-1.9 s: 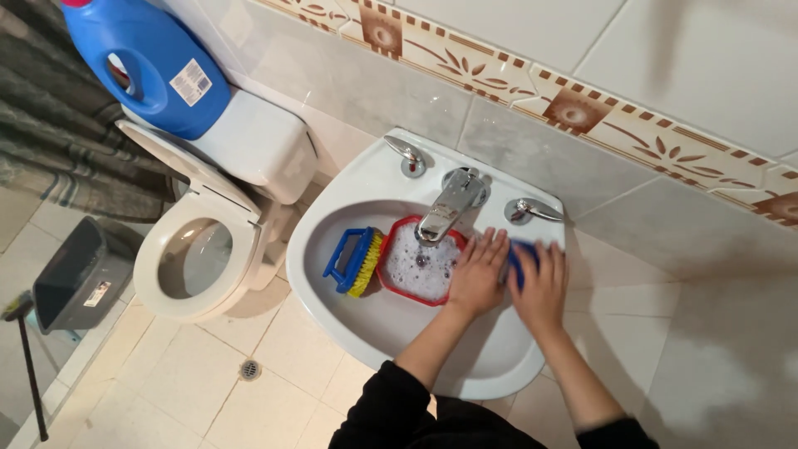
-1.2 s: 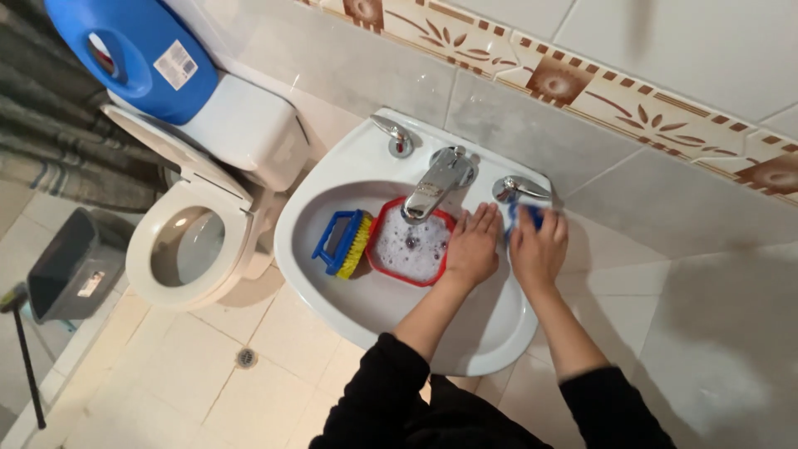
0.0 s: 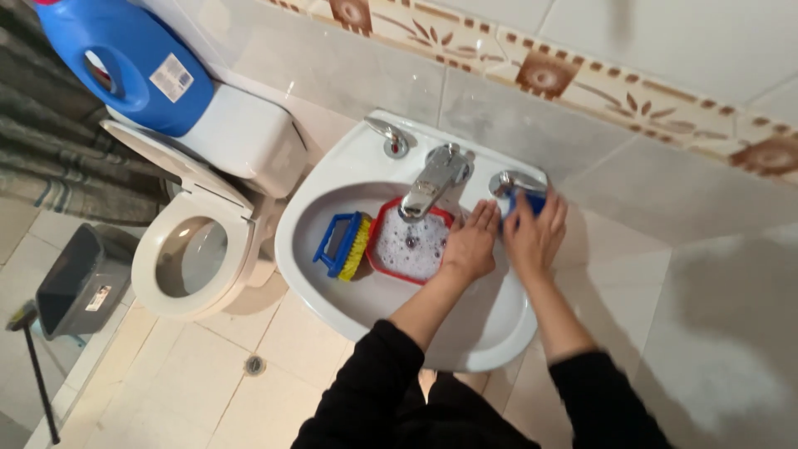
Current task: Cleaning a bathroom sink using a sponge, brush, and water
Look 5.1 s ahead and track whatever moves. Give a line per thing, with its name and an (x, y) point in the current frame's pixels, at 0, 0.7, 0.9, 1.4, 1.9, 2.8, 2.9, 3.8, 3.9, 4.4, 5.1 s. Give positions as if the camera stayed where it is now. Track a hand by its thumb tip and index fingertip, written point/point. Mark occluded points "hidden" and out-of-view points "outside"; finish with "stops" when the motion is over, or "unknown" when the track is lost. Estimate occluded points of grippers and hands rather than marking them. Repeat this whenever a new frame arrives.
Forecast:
blue sponge: (529, 203) (503, 205) (492, 204) (525, 208) (519, 205) (507, 167) (505, 172) (411, 238) (404, 245) (406, 232) (415, 229)
blue scrub brush with yellow bristles: (343, 244) (343, 244) (343, 244) (343, 244) (343, 244) (343, 244) (343, 244) (351, 239) (345, 235) (334, 172) (349, 160)
left hand: (486, 256)/(497, 210) (466, 240)/(471, 194) (464, 239)/(467, 196) (469, 249)/(467, 198) (488, 255)/(492, 203) (469, 249)/(474, 206) (468, 252)/(467, 212) (380, 268)/(342, 255) (360, 269)/(334, 251) (305, 197)/(306, 177) (323, 172)/(331, 159)
right hand: (517, 211)/(518, 196) (495, 219)/(493, 202) (484, 210)/(484, 197) (518, 213)/(519, 199) (512, 215)/(514, 197) (476, 200)/(478, 201) (471, 204)/(476, 203) (408, 260)/(404, 228) (394, 266)/(397, 245) (401, 236)/(415, 214) (411, 240)/(435, 223)

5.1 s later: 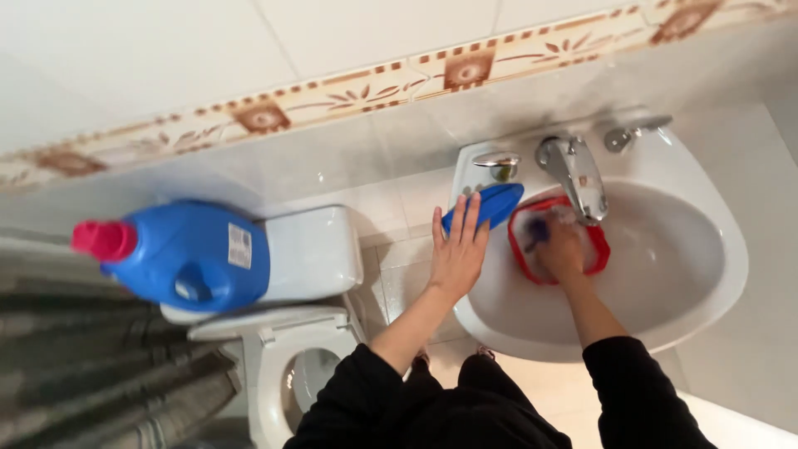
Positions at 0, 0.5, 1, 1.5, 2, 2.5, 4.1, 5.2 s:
blue sponge: (537, 231) (534, 251) (531, 276) (527, 275) (620, 217) hidden (480, 252) (504, 266)
red plastic container of soapy water: (557, 239) (553, 237) (549, 249) (547, 266) (550, 271) (561, 298) (532, 373) (505, 358)
left hand: (484, 234)/(488, 218) (525, 265)/(506, 249) (517, 251)/(498, 240) (525, 282)/(499, 259) (537, 300)/(496, 275) (568, 341)/(512, 326) (565, 416)/(502, 419) (537, 401)/(485, 410)
right hand: (543, 242)/(551, 213) (521, 269)/(519, 251) (518, 277)/(520, 261) (526, 277)/(521, 252) (611, 227)/(611, 205) (575, 312)/(554, 288) (504, 284)/(476, 258) (506, 306)/(484, 276)

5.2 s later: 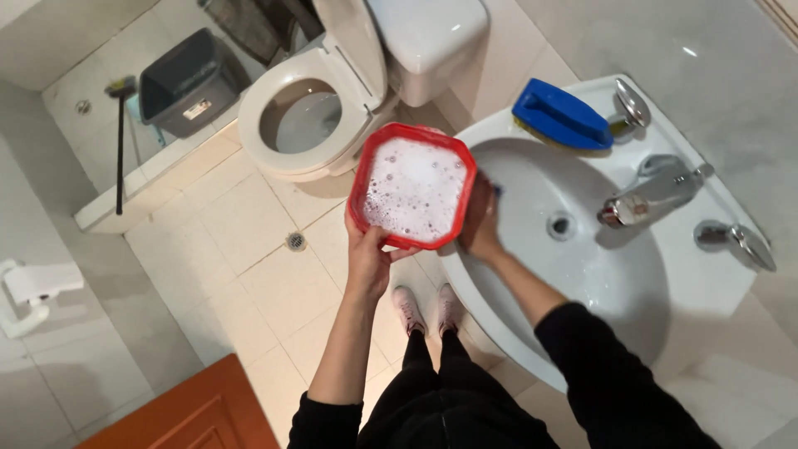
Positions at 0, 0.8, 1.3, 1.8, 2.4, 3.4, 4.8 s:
blue sponge: (494, 192) (580, 199) (584, 206) (588, 262) (549, 227) (576, 193) hidden
red plastic container of soapy water: (413, 187) (435, 193) (454, 201) (453, 207) (467, 206) (474, 215) (409, 216)
left hand: (389, 229)/(358, 196) (406, 229)/(379, 190) (414, 235)/(395, 193) (416, 236)/(401, 195) (431, 235)/(413, 189) (438, 235)/(423, 187) (377, 255)/(352, 211)
right hand: (456, 210)/(475, 180) (558, 208)/(549, 187) (583, 216)/(580, 195) (556, 263)/(570, 237) (525, 232)/(548, 212) (594, 209)/(575, 189) (461, 257)/(472, 225)

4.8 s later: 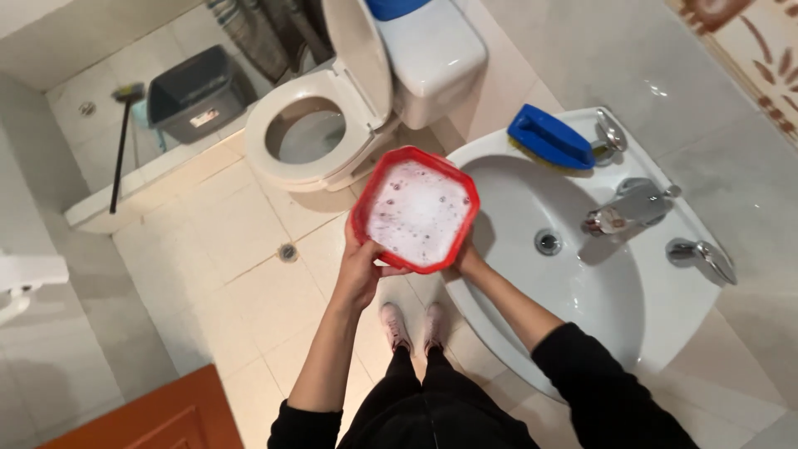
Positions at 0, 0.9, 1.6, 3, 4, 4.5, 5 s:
blue sponge: hidden (440, 192) (463, 261) (695, 299) (543, 233) (560, 215) (580, 194)
red plastic container of soapy water: (415, 211) (329, 227) (390, 243) (486, 293) (460, 247) (450, 242) (443, 241)
left hand: (385, 244)/(362, 204) (295, 261)/(279, 223) (347, 263)/(342, 221) (440, 307)/(443, 258) (421, 272)/(408, 228) (412, 270)/(399, 227) (404, 269)/(389, 227)
right hand: (459, 260)/(469, 232) (423, 202)/(456, 187) (463, 272)/(472, 267) (659, 300)/(671, 276) (536, 248)/(540, 231) (502, 270)/(507, 251) (564, 212)/(558, 194)

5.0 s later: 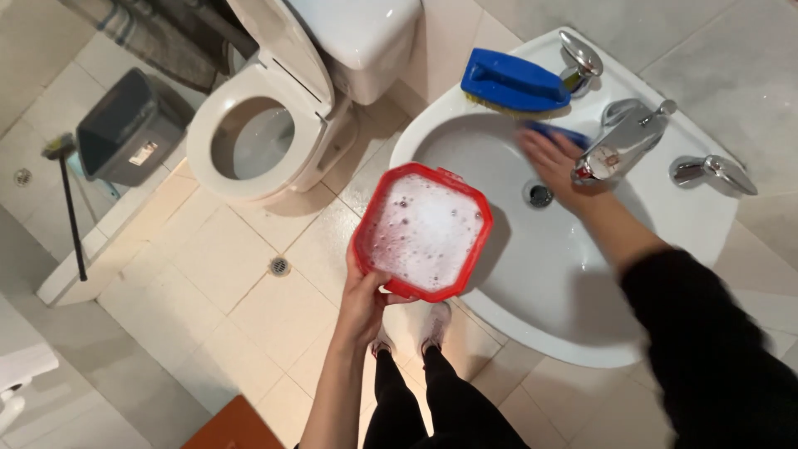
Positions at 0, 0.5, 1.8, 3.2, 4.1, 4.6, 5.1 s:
blue sponge: (557, 136) (541, 234) hidden (675, 320) (509, 334) (538, 343) (501, 337)
red plastic container of soapy water: (423, 232) (419, 222) (458, 208) (520, 204) (528, 203) stops
left hand: (388, 275)/(361, 231) (387, 267)/(358, 224) (416, 246)/(395, 196) (485, 220)/(462, 184) (512, 331)/(522, 315) (479, 302)/(500, 279) (421, 265)/(458, 251)
right hand: (545, 160)/(534, 142) (510, 254)/(514, 221) (482, 277)/(493, 250) (661, 313)/(679, 312) (529, 318)/(545, 347) (532, 301)/(548, 339) (499, 291)/(504, 335)

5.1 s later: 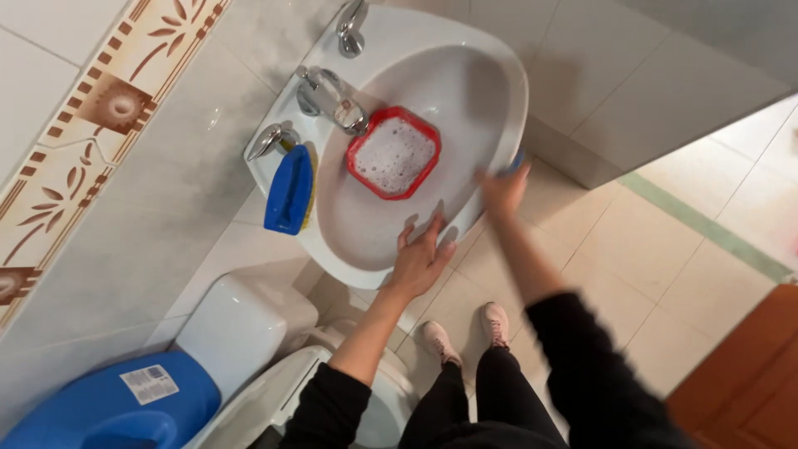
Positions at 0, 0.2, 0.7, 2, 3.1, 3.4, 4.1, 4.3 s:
blue sponge: (515, 163) (520, 139) (455, 244) (322, 273) (381, 180) stops
left hand: (452, 245)/(437, 213) (443, 255)/(427, 217) (419, 252)/(414, 218) (301, 290)/(301, 267) (370, 269)/(351, 249) (371, 265)/(349, 245) (201, 402)/(185, 402) outside
right hand: (472, 170)/(513, 160) (481, 153)/(521, 141) (423, 231)/(462, 233) (326, 245)/(327, 252) (407, 156)/(431, 124) (438, 143)/(452, 127) (268, 317)/(245, 326) (171, 422)/(154, 420)

